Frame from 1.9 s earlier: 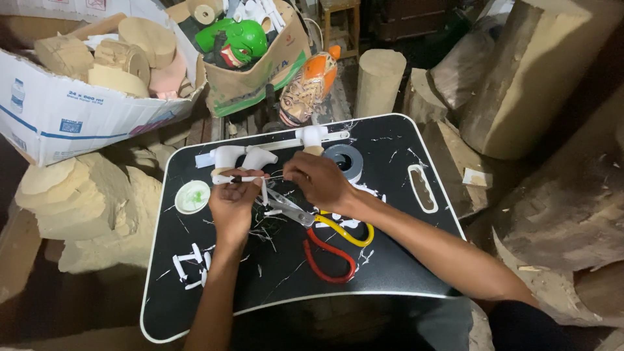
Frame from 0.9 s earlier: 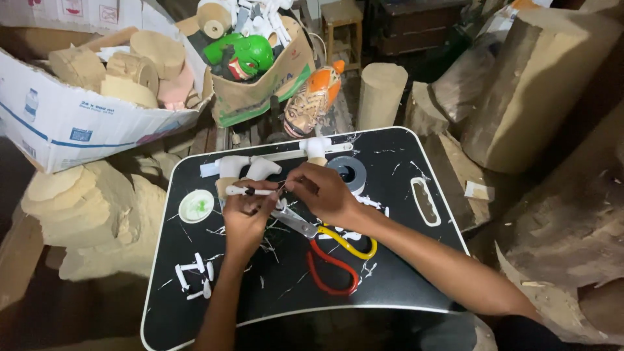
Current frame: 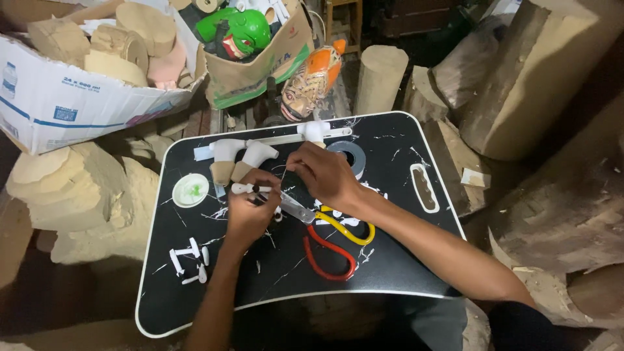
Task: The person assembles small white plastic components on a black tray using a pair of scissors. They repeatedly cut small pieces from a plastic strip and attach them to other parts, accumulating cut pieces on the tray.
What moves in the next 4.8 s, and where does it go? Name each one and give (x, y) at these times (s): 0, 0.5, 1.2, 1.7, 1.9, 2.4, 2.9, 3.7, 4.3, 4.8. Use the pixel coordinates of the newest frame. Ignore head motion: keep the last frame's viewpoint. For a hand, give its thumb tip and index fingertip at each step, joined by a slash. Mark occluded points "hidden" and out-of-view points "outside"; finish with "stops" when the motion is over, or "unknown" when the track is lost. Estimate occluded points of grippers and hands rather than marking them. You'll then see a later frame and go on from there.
scissors with red and yellow handles: (311, 218) (311, 218) (309, 219) (309, 212) (306, 212) (309, 202) (305, 195) (305, 197) (307, 196) (313, 194)
white jointed puppet arm: (257, 188) (256, 193) (247, 192) (239, 189) (236, 188) (225, 185) (221, 185) (252, 193) (256, 192) (246, 194)
left hand: (278, 189)/(278, 182) (278, 186)/(281, 175) (260, 179)/(262, 158) (253, 180)/(251, 156) (250, 176)/(246, 155) (239, 178)/(235, 156) (231, 176)/(228, 153) (251, 189)/(262, 166) (250, 193)/(267, 162) (246, 194)/(251, 154)
right hand: (293, 162)/(287, 162) (297, 162)/(292, 147) (328, 257)/(322, 214) (324, 245)/(325, 217) (324, 245)/(322, 208) (315, 226)/(322, 190) (304, 236)/(309, 185) (302, 235)/(308, 187) (304, 233)/(309, 192) (307, 235)/(319, 189)

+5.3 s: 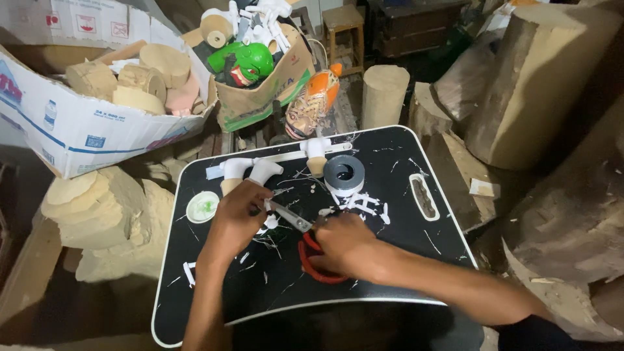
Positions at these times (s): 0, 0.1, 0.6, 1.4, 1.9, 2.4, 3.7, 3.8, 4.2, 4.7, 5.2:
grey spool of thread: (343, 175) (343, 175) (343, 175) (343, 175) (343, 175) (343, 175) (340, 162) (344, 152) (352, 151) (352, 162) (352, 162)
white jointed puppet arm: (268, 210) (271, 210) (286, 211) (313, 204) hidden hidden hidden hidden hidden hidden hidden
white jointed puppet arm: (189, 267) (189, 267) (189, 267) (189, 267) (189, 267) (190, 260) (270, 214) (271, 213) (270, 211) (280, 205) (280, 201)
left hand: (268, 205)/(275, 188) (271, 206)/(279, 194) (285, 210)/(289, 200) (282, 214)/(284, 203) (191, 245)/(184, 248) (201, 268)/(202, 255) (282, 214)/(276, 214) (283, 213)/(276, 215) (284, 214)/(280, 206) (291, 208)/(288, 200) (290, 205)/(289, 198)
right hand: (312, 260)/(323, 236) (310, 265)/(322, 246) (301, 198)/(301, 201) (321, 193)/(332, 195) (315, 201)/(320, 200) (314, 204)/(320, 202) (335, 183)/(344, 142) (334, 172)/(351, 133) (343, 168)/(358, 135) (297, 205)/(295, 186) (303, 201)/(296, 189)

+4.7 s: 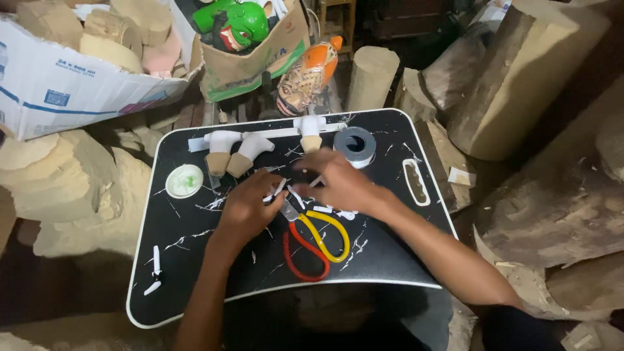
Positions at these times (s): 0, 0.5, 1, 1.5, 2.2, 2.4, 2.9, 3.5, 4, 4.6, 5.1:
white jointed puppet arm: (280, 187) (281, 184) (286, 173) (286, 164) (285, 161) (285, 163) (282, 175) (286, 180) (285, 183) (281, 171) (277, 169)
left hand: (285, 191)/(282, 182) (284, 188)/(284, 180) (272, 179)/(272, 166) (270, 177)/(267, 165) (260, 177)/(268, 162) (257, 177)/(269, 165) (264, 178)/(276, 173) (277, 182)/(282, 179) (283, 190)/(286, 182) (270, 181)/(270, 177) (267, 175)/(266, 173)
right hand: (295, 188)/(292, 168) (299, 184)/(293, 171) (306, 166)/(299, 156) (309, 161)/(303, 150) (304, 166)/(306, 157) (303, 166)/(304, 156) (304, 172)/(298, 169) (297, 184)/(293, 154) (300, 180)/(297, 158) (303, 169)/(301, 146) (330, 192)/(325, 175)

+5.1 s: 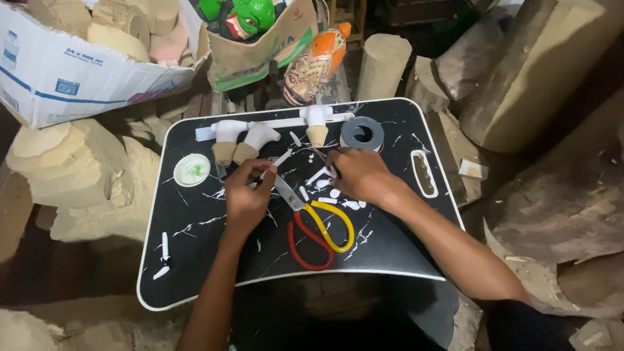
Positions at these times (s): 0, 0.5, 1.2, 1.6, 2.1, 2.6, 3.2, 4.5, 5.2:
white jointed puppet arm: (318, 175) (312, 145) (311, 152) stops
white jointed puppet arm: hidden hidden hidden (334, 179) (337, 164) (333, 138) (314, 164) stops
right hand: (337, 183)/(332, 165) (327, 154)/(327, 143) (328, 177)/(320, 176) (340, 179)/(338, 176) (345, 167)/(340, 167) (336, 150)/(336, 147) (330, 156)/(324, 150) (357, 184)/(354, 184) (333, 205)/(332, 198)

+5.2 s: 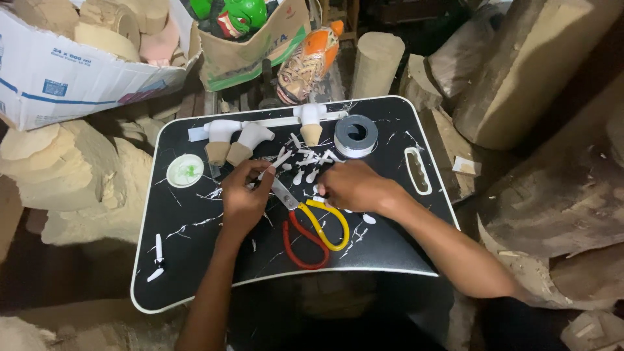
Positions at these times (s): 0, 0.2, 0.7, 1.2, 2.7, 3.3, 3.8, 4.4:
white jointed puppet arm: (281, 160) (282, 160) (279, 160) (271, 156) (278, 156) (283, 163) (290, 173) (302, 194)
small white puppet hand piece: (319, 199) (319, 199) (316, 195) (293, 204) (254, 240) stops
left hand: (271, 166)/(270, 164) (271, 167)/(271, 164) (270, 166)/(269, 164) (261, 161)/(263, 157) (268, 163)/(266, 161) (277, 170)/(276, 168) (280, 180)/(282, 176) (270, 177)/(270, 175)
right hand: (327, 204)/(326, 197) (329, 203)/(327, 195) (325, 203)/(329, 198) (300, 212)/(300, 209) (299, 169)/(290, 163) (297, 176)/(290, 166) (323, 145)/(316, 142) (316, 154)/(316, 149)

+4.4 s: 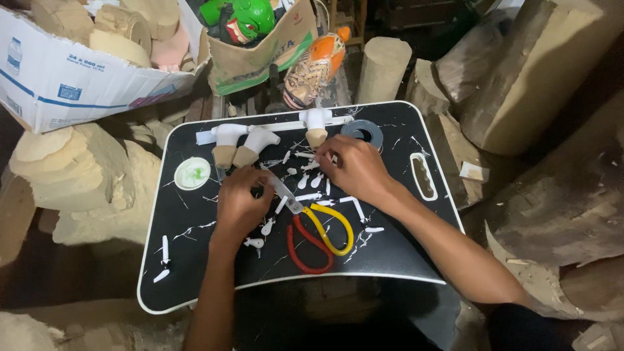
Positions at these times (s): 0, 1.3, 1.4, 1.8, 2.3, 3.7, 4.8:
left hand: (274, 181)/(274, 179) (290, 184)/(290, 184) (289, 185)/(291, 184) (270, 173)/(268, 169) (284, 181)/(277, 165) (283, 182)/(282, 168) (292, 188)/(290, 188)
right hand: (319, 158)/(319, 154) (291, 187)/(291, 177) (291, 189)/(291, 182) (299, 177)/(295, 175) (303, 169)/(300, 164) (308, 165)/(303, 159) (289, 186)/(286, 177)

